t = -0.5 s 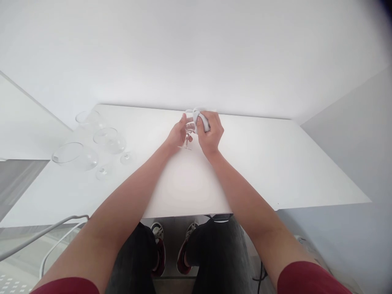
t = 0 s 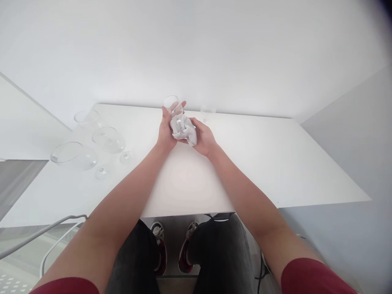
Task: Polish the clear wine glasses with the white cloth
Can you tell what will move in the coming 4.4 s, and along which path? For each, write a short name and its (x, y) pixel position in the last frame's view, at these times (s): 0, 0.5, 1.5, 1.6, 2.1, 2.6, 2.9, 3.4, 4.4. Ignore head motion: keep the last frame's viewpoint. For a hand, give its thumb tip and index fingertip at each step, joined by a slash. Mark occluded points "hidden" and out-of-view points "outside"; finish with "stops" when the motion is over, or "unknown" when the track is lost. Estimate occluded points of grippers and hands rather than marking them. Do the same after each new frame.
white cloth: (184, 129) (187, 128) (183, 131) (181, 132) (188, 125) (199, 122) (186, 128) (194, 129) (235, 120)
clear wine glass: (174, 109) (179, 114) (172, 112) (169, 111) (168, 112) (169, 110) (169, 109) (176, 111) (251, 103)
left hand: (163, 103)/(179, 103) (173, 106)/(181, 105) (161, 107)/(173, 106) (160, 107)/(171, 106) (161, 106)/(171, 108) (163, 106)/(168, 102) (162, 106)/(172, 105) (169, 107)/(174, 103) (159, 105)/(172, 111)
right hand: (192, 115)/(184, 124) (180, 127)/(190, 128) (176, 137)/(178, 125) (177, 138)/(176, 127) (194, 112)/(188, 121) (198, 115)/(199, 115) (179, 129)/(180, 125) (203, 112)/(196, 127) (236, 110)/(233, 119)

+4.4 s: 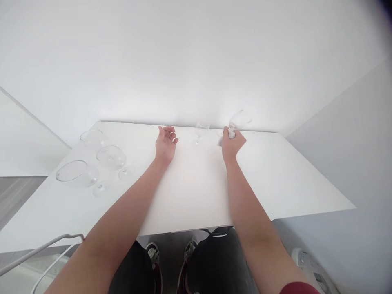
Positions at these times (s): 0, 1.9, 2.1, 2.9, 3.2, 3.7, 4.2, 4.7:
white cloth: (227, 136) (140, 161) (175, 146) (177, 136) (165, 134) (172, 137) (174, 135) (176, 134)
clear wine glass: (239, 122) (215, 131) stops
clear wine glass: (112, 158) (121, 153) (167, 128) (164, 133) (160, 133) (169, 132) (171, 129) (174, 126)
right hand: (227, 127)/(224, 134) (128, 161)/(134, 159) (167, 138)/(169, 139) (174, 139)/(179, 131) (171, 142)/(166, 132) (171, 144)/(165, 135) (172, 143)/(169, 132) (174, 140)/(173, 132)

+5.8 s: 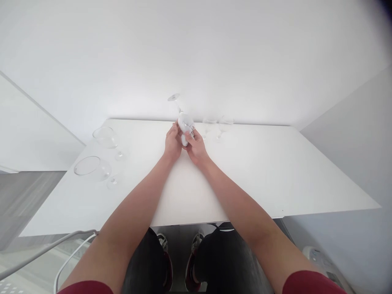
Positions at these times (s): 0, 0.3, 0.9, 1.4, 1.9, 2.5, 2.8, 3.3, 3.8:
white cloth: (186, 128) (188, 130) (193, 129) (198, 130) (223, 142) (274, 254) outside hidden hidden
clear wine glass: (185, 123) (187, 125) (190, 126) (194, 132) (201, 147) (213, 155) (233, 272) outside outside
left hand: (178, 122)/(186, 121) (183, 124)/(184, 116) (187, 127)/(187, 116) (184, 127)/(194, 126) (188, 152)/(204, 155) (217, 161)/(222, 162) (223, 258)/(219, 256) outside unknown
right hand: (185, 131)/(185, 129) (190, 129)/(188, 131) (194, 128)/(193, 128) (201, 125)/(198, 130) (240, 141)/(232, 135) (314, 247)/(279, 223) outside unknown

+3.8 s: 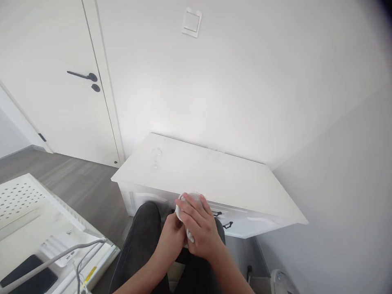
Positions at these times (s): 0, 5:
white cloth: (189, 207) (205, 235)
clear wine glass: (189, 219) (164, 226)
left hand: (195, 216)/(187, 228) (189, 241)/(180, 221)
right hand: (188, 221)/(179, 214) (201, 238)/(200, 230)

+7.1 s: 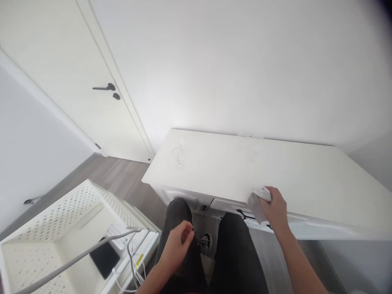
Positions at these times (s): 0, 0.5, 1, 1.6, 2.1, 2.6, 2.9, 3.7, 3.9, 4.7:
white cloth: (258, 203) (234, 274) (237, 272) (243, 267) outside (290, 274) outside outside outside outside
clear wine glass: (178, 155) (178, 155) (179, 160) (220, 242) (233, 259) (273, 261) (254, 276) (258, 291) outside (252, 290)
left hand: (192, 232)/(193, 233) (169, 167)/(173, 167) (171, 158)/(179, 156) (228, 250)/(219, 226) (237, 241)/(232, 240) (244, 268)/(230, 238) (241, 244)/(228, 238) (238, 263)/(219, 262) (250, 292)/(223, 285) (229, 264)/(206, 261)
right hand: (260, 196)/(261, 190) (235, 254)/(235, 258) unknown

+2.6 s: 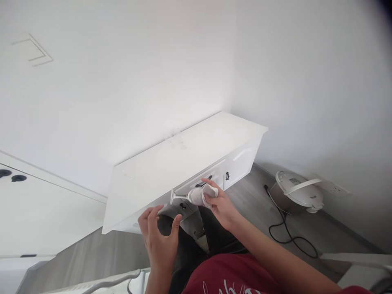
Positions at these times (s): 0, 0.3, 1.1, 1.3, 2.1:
white cloth: (203, 194) (196, 219) (192, 212) (194, 217) (193, 230)
clear wine glass: (197, 196) (187, 212) (185, 216) (187, 218) (185, 219)
left hand: (176, 212)/(165, 205) (172, 202)/(169, 207) (161, 211)/(163, 223) (173, 219)/(168, 232) (171, 219)/(165, 232)
right hand: (202, 194)/(201, 180) (195, 224)/(188, 201) (194, 217)/(182, 204) (195, 219)/(183, 214) (195, 234)/(175, 223)

